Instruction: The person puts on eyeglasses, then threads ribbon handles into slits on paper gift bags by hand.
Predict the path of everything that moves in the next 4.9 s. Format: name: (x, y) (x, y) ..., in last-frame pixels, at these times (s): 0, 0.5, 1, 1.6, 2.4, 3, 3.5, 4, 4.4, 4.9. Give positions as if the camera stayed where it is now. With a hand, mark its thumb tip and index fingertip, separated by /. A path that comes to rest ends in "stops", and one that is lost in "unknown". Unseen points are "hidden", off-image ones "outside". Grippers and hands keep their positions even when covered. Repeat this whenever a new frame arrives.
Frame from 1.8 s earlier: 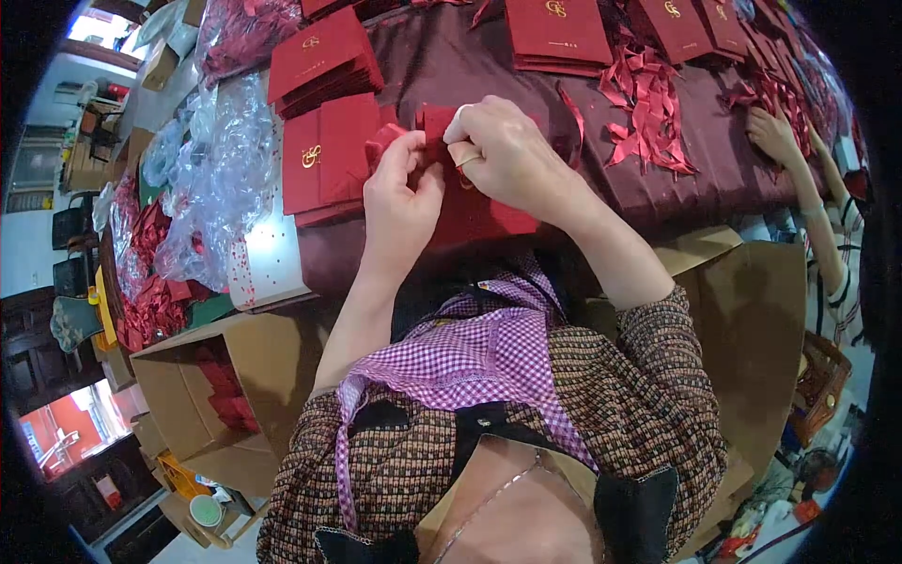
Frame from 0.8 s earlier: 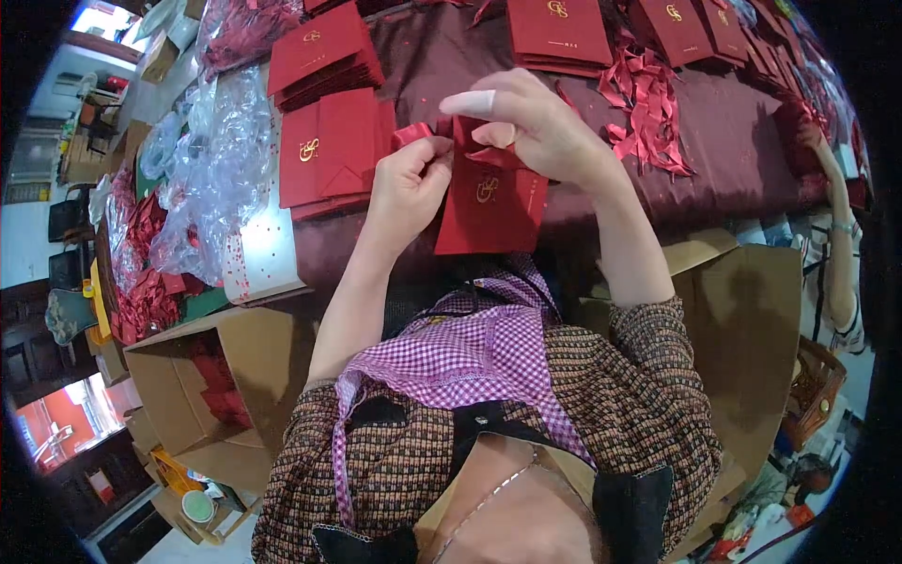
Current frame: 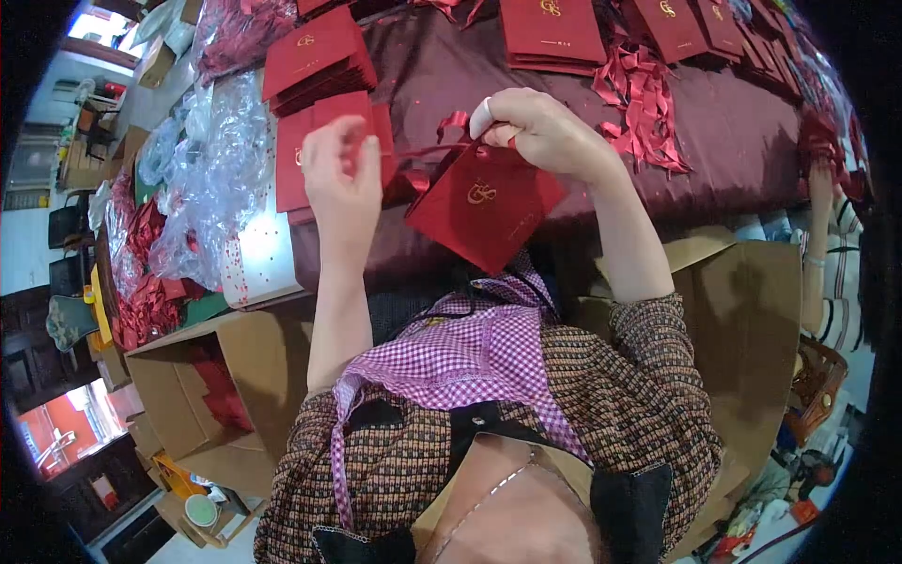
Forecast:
red paper gift bag with gold logo: (486, 203) (483, 192) (478, 160) (481, 153) (493, 145) (498, 143) (507, 192) (498, 263) (500, 209) (487, 34)
red satin ribbon: (448, 147) (518, 145) (507, 117) (476, 132) (480, 124) (488, 120) (486, 177) (442, 210) (485, 147) (521, 40)
left hand: (371, 139)/(367, 127) (428, 179)/(417, 178) (425, 163)/(426, 162) (432, 177)/(432, 159) (446, 174)/(445, 160) (446, 175)/(450, 164) (454, 178)/(457, 174) (373, 154)/(384, 160) (456, 176)/(469, 163) (366, 133)/(409, 126)
right hand: (494, 136)/(479, 130) (571, 85)/(581, 98) (558, 83)/(550, 75) (469, 183)/(470, 172) (463, 181)/(465, 171) (478, 178)/(481, 173) (480, 169)/(461, 142) (507, 237)/(511, 230) (498, 147)/(494, 135) (551, 68)/(523, 40)

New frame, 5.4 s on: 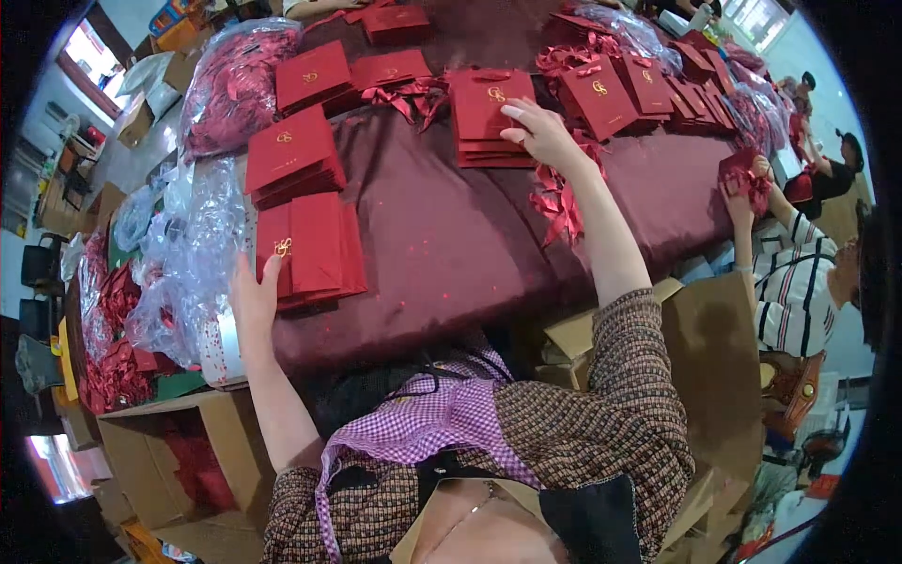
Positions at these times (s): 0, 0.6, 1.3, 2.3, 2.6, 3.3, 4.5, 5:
red paper gift bag with gold logo: (302, 245) (349, 248) (367, 256) (389, 277) (393, 279) (411, 298) (433, 297) (426, 277)
red satin ribbon: hidden hidden (485, 217) (449, 224) (449, 223) (450, 231) (464, 227) (479, 210)
bunch of red satin ribbons: (561, 195) (561, 195) (509, 205) (531, 202) stops
left hand: (271, 257)/(245, 252) (313, 251)/(291, 244) (328, 250)/(313, 248) (355, 265)/(350, 249) (361, 267)/(359, 247) (358, 275)/(354, 247) (380, 257)/(383, 246) (383, 246)/(384, 229)
right hand: (504, 131)/(506, 106) (511, 225)/(513, 194) (508, 217)/(494, 204) (379, 241)/(378, 229) (381, 240)/(382, 231) (382, 249)/(385, 244) (404, 248)/(404, 245) (410, 239)/(412, 231)

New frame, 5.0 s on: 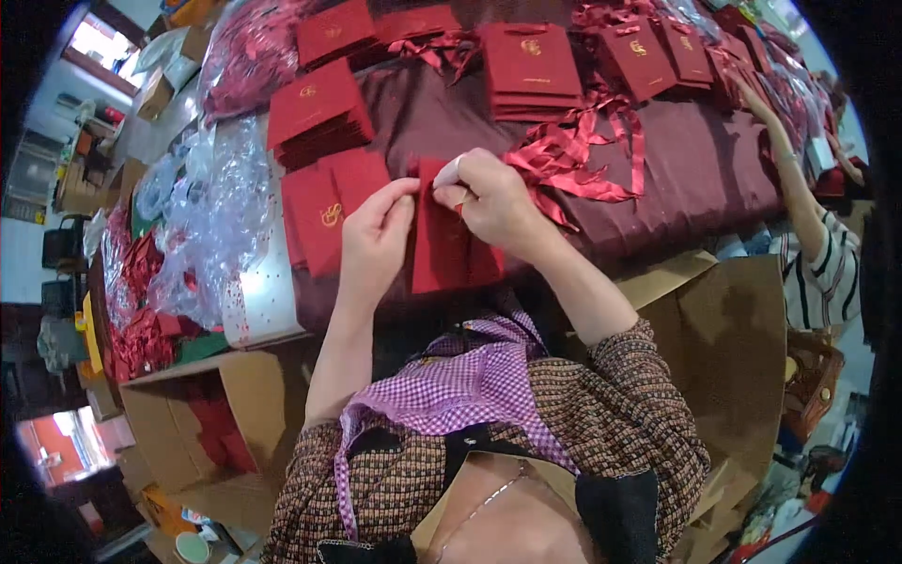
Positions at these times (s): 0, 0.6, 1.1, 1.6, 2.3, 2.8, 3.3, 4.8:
red paper gift bag with gold logo: (458, 233) (465, 263) (459, 273) (469, 244) (424, 215) (425, 201) (424, 191) (434, 182)
red satin ribbon: (514, 164) (448, 218) (424, 217) (453, 195) (437, 169) (449, 135) (434, 159) (446, 158)
left hand: (412, 201)/(414, 183) (407, 219)/(411, 219) (369, 198)/(379, 201) (411, 239)/(403, 230) (369, 215)/(366, 217) (366, 203)/(364, 206) (370, 201)/(373, 201) (393, 223)/(397, 207)
right hand: (441, 194)/(443, 185) (441, 208)/(428, 191) (476, 214)/(471, 215) (468, 176)/(456, 172) (489, 170)/(477, 158) (544, 138)/(521, 100) (503, 153)/(490, 131) (415, 234)/(426, 225)

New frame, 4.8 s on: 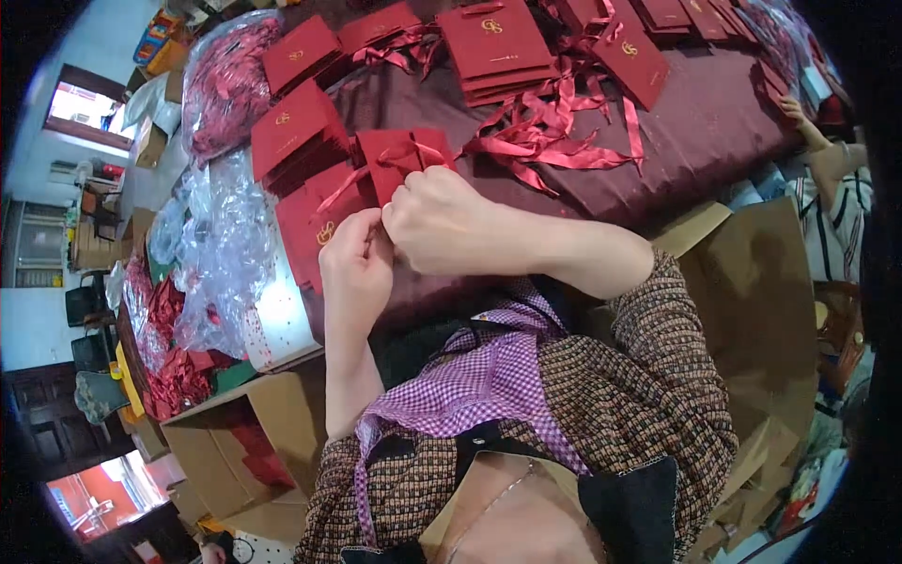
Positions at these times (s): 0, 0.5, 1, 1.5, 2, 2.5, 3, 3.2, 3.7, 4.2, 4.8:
red paper gift bag with gold logo: (411, 180) (420, 189) (448, 250) (433, 288) (422, 226) (390, 227) (393, 219) (393, 224) (399, 230) (408, 226) (422, 235)
red satin ribbon: (419, 155) (411, 171) (425, 243) (373, 226) (325, 199) (309, 215) (315, 207) (317, 204) (323, 202) (332, 200) (344, 200)
red satin ribbon: hidden hidden hidden hidden hidden (521, 135) (436, 162) (463, 165) (462, 169) (468, 165) (468, 175)
left hand: (379, 229)/(381, 212) (382, 238)/(384, 226) (384, 243)/(387, 241) (315, 206)/(341, 202) (361, 233)/(355, 223) (340, 227)/(334, 211) (347, 221)/(341, 205) (353, 218)/(346, 199) (362, 220)/(351, 202) (367, 219)/(358, 197) (374, 222)/(369, 199)
right hand: (403, 236)/(412, 225) (418, 234)/(429, 227) (414, 240)/(407, 222) (428, 247)/(430, 245) (437, 141)/(421, 129) (459, 162)/(446, 154) (412, 154)/(406, 140) (380, 192)/(372, 181) (373, 199)/(374, 192) (383, 201)/(381, 193) (393, 205)/(391, 201)

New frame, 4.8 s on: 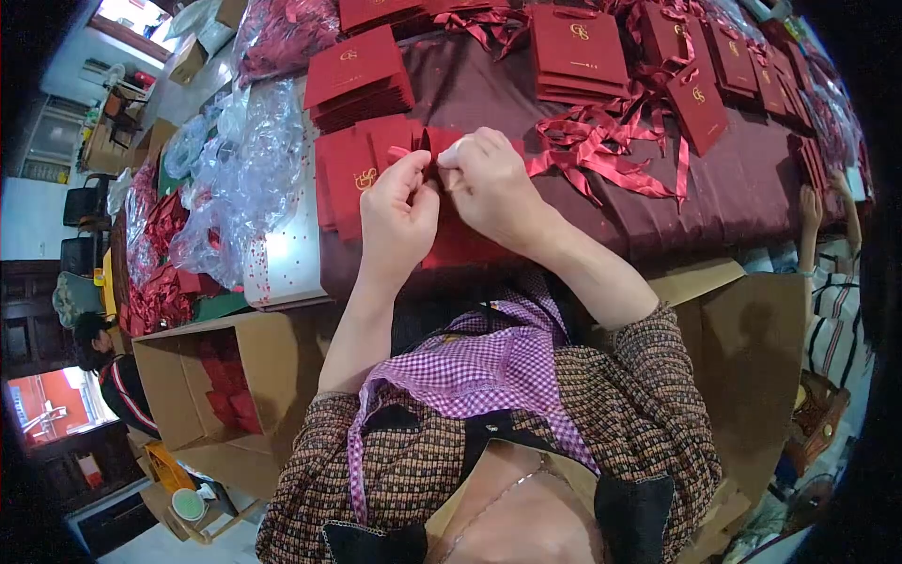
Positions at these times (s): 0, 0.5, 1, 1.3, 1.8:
red satin ribbon: (399, 152) (405, 152) (399, 150) (411, 149) (396, 222)
red satin ribbon: (533, 164) (463, 160) (467, 193) (460, 170) (417, 158)
left hand: (423, 183)/(424, 159) (432, 186)/(435, 154) (425, 186)/(427, 172) (431, 184)/(438, 176) (321, 157)/(328, 152)
right hand: (449, 171)/(450, 166) (462, 167)/(463, 156) (460, 183)/(458, 159) (477, 156)/(444, 151) (493, 144)/(475, 147)

